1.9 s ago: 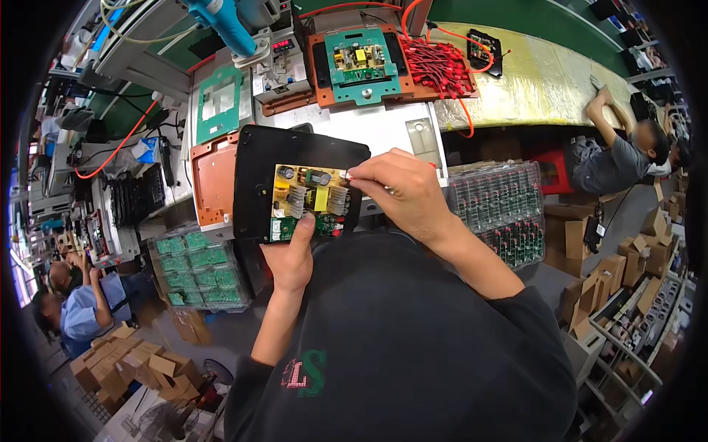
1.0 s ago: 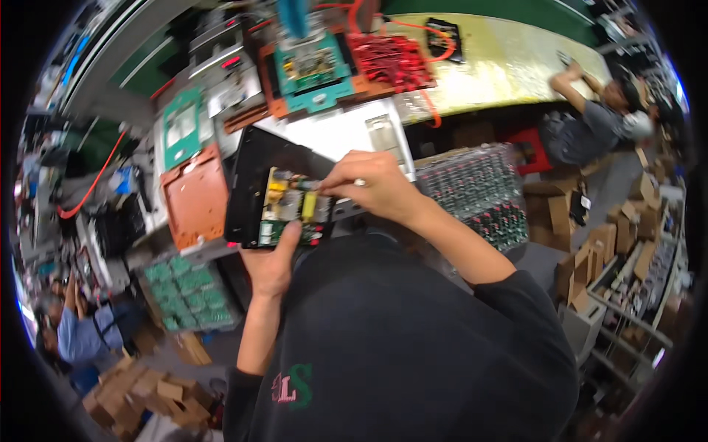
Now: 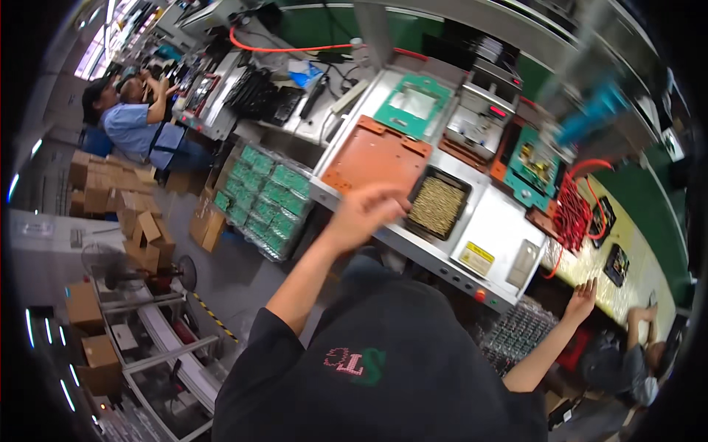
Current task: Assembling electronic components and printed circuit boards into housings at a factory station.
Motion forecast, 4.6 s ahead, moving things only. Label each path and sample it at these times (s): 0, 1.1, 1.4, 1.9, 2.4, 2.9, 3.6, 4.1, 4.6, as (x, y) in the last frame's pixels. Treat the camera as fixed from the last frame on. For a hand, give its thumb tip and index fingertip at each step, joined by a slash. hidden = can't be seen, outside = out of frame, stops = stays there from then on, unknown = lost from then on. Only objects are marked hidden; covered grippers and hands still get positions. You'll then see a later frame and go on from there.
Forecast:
black plastic housing: hidden (368, 158) (384, 160) stops
narrow green circuit board: hidden hidden hidden hidden (455, 302) (376, 171) (371, 178) stops
green hinged fixture lid: (413, 105) (413, 105) (413, 105) (413, 105) (413, 105) (413, 105) (413, 105) (425, 95) (383, 161)
left hand: (393, 206)/(401, 191) (337, 170)/(361, 157) (365, 178)/(381, 166) (371, 193)/(382, 184) (401, 260)/(422, 244) (362, 166)/(366, 162) (354, 182)/(362, 172) (338, 134)/(358, 141) (360, 197)/(360, 185)
right hand: (594, 287)/(595, 278) (468, 281)/(468, 270) (503, 352)/(504, 345) (475, 360)/(478, 362) (467, 311)/(479, 299) (391, 186)/(395, 177) (385, 200)/(385, 183) (466, 97)/(459, 101) (382, 209)/(396, 179)

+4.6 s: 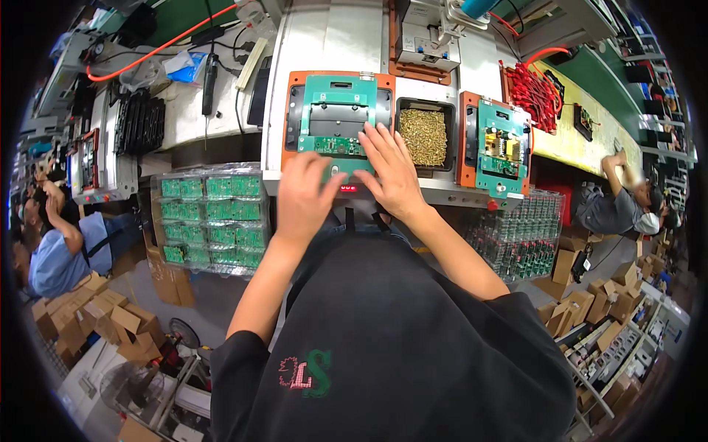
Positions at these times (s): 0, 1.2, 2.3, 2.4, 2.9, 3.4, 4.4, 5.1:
green hinged fixture lid: (338, 119) (348, 48) stops
yellow power supply board: hidden (177, 231) (341, 123) (348, 43) stops
green hinged fixture lid: (502, 149) (502, 149) (502, 149) (502, 149) (502, 149) (502, 149) (502, 149) (483, 141)
left hand: (332, 173)/(326, 159) (171, 246)/(174, 238) (312, 140)/(307, 123) (265, 149)/(257, 131) (292, 188)/(269, 153) (230, 119)/(224, 116) (429, 204)/(440, 183) (489, 180)/(481, 181)
right hand: (360, 173)/(363, 133) (287, 217)/(272, 198) (365, 140)/(366, 116) (375, 186)/(373, 184) (354, 214)/(356, 212) (341, 226)/(339, 219) (542, 332)/(537, 323) unknown

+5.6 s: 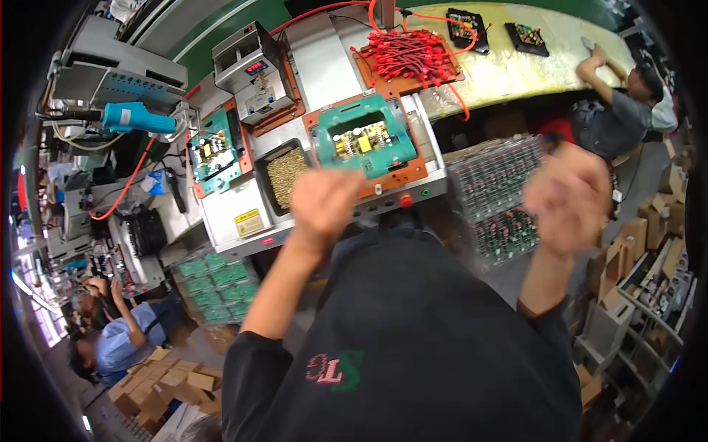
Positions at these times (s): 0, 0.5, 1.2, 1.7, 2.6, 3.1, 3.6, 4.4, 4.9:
black housing with fitted circuit boards: (363, 140) (363, 140) (331, 200) (326, 190) (327, 185) (422, 136) (506, 68) hidden hidden
green hinged fixture lid: (363, 135) (332, 57) stops
red connector wire: hidden hidden hidden (395, 23) (373, 157) (480, 162) hidden hidden hidden
black plastic housing: hidden hidden hidden hidden hidden hidden hidden (121, 235) (303, 181)
left hand: (354, 176)/(357, 166) (313, 188)/(308, 178) (318, 227)/(304, 201) (324, 214)/(307, 188) (350, 210)/(317, 188) (421, 147)/(410, 131) (308, 205)/(319, 200) (123, 245)/(118, 241) (293, 210)/(303, 189)
right hand: (551, 186)/(547, 176) (361, 115)/(358, 110) (390, 60)/(391, 53) (401, 28)/(393, 19) (384, 159)/(380, 152) (477, 146)/(455, 134) (525, 91)/(518, 84) (509, 196)/(511, 187) (497, 214)/(497, 206)

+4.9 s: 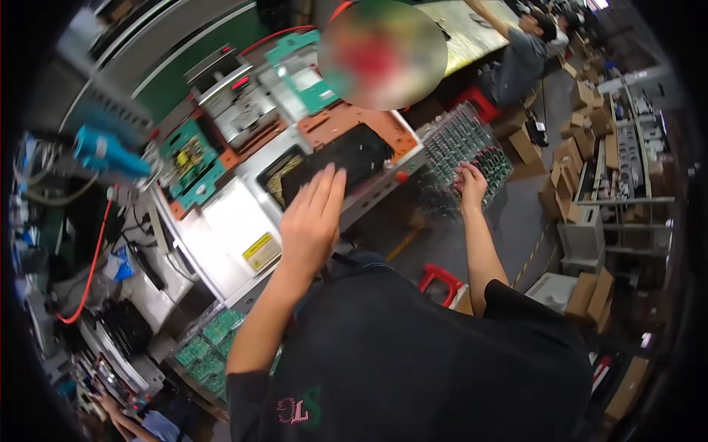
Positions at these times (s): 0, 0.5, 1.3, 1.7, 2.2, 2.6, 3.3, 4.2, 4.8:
green hinged fixture lid: (301, 71) (301, 71) (301, 71) (301, 71) (301, 71) (303, 74) (353, 134) stops
black plastic housing: (337, 166) (351, 133) (357, 133) stops
narrow green circuit board: hidden hidden (412, 180) (366, 140) (371, 149) stops
clear plastic tray: (212, 348) (212, 348) (212, 348) (212, 348) (212, 348) (212, 348) (212, 348) (235, 353) (242, 373)
left hand: (328, 204)/(339, 173) (351, 161)/(350, 146) (389, 189)/(389, 191) (348, 151)/(344, 147) (355, 171)/(353, 159) (324, 127)/(336, 132) (385, 174)/(376, 163) (215, 355)/(211, 353) (225, 389)/(221, 389)
right hand: (464, 168)/(460, 162) (468, 188)/(466, 187) (421, 173)/(414, 166) (378, 135)/(371, 131) (385, 146)/(376, 135) (332, 43)/(319, 52) (388, 164)/(379, 140) (320, 255)/(311, 259) (258, 301)/(254, 304)

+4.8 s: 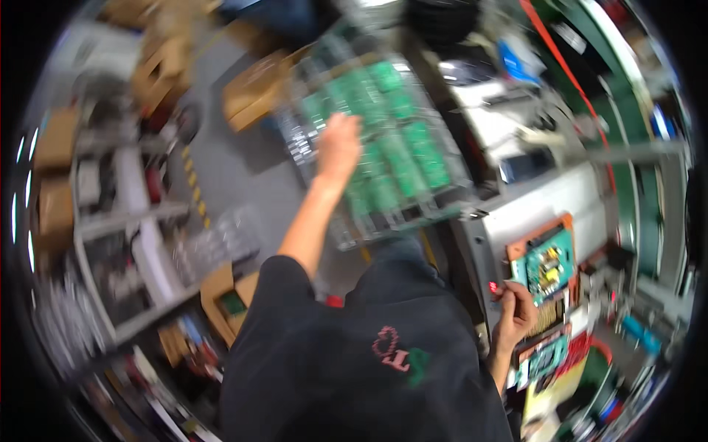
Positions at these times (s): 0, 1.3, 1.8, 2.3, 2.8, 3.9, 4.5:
clear plastic tray: (348, 138) (206, 248) (217, 234) (217, 234) (217, 234) hidden hidden
yellow power supply board: hidden hidden hidden (360, 196) (351, 199) (541, 358) (541, 357)
left hand: (357, 127)/(358, 121) (222, 254)/(221, 254) (265, 248)/(267, 243) (365, 211)/(365, 196) (337, 186)/(345, 187) (532, 356)/(544, 352) (531, 355)/(542, 351)
right hand: (507, 290)/(504, 283) (236, 290)/(236, 285) (276, 308)/(275, 300) (396, 351)/(397, 345) (442, 336)/(442, 329) (532, 365)/(545, 362) (531, 364)/(544, 361)

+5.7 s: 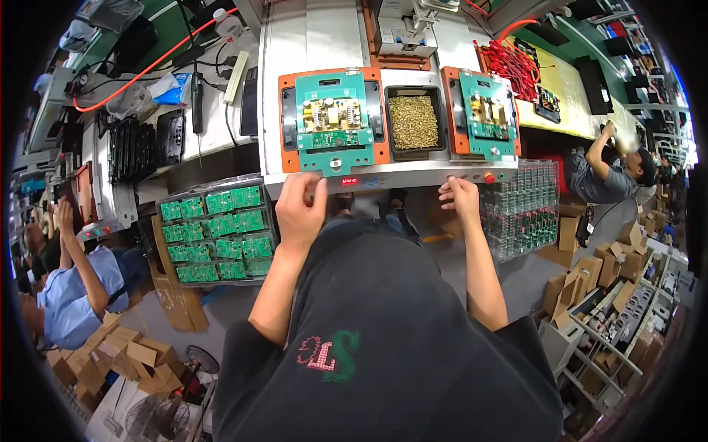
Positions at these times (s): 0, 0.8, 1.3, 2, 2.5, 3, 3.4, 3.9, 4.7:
black plastic housing: (333, 115) (333, 115) (329, 116) (347, 174) (426, 176) (447, 145) (468, 118) (472, 126) (523, 133)
narrow green circuit board: (335, 139) (335, 139) (335, 139) (346, 211) (440, 212) (454, 182) (475, 154) (485, 162) (514, 160)
green hinged fixture lid: (333, 117) (334, 119) (329, 35) stops
yellow power supply board: (332, 114) (332, 114) (332, 114) (351, 181) (439, 179) (451, 149) (470, 121) (482, 130) (521, 140)
red connector wire: hidden hidden hidden hidden hidden (536, 41) (539, 122) (523, 117) (559, 162)
left hand: (325, 181)/(317, 179) (344, 175)/(331, 155) (306, 10)/outside (340, 202)/(325, 161) (444, 196)/(414, 166) (463, 169)/(438, 135) (490, 143)/(468, 112) (499, 154)/(486, 132) (534, 148)/(519, 127)
right hand: (451, 176)/(443, 187) (407, 185)/(407, 183) (354, 87)/(350, 79) (425, 125)/(424, 116) (494, 61)/(497, 58) (538, 45)/(532, 35) (539, 125)/(540, 117) (526, 123)/(530, 116) (563, 145)/(547, 133)

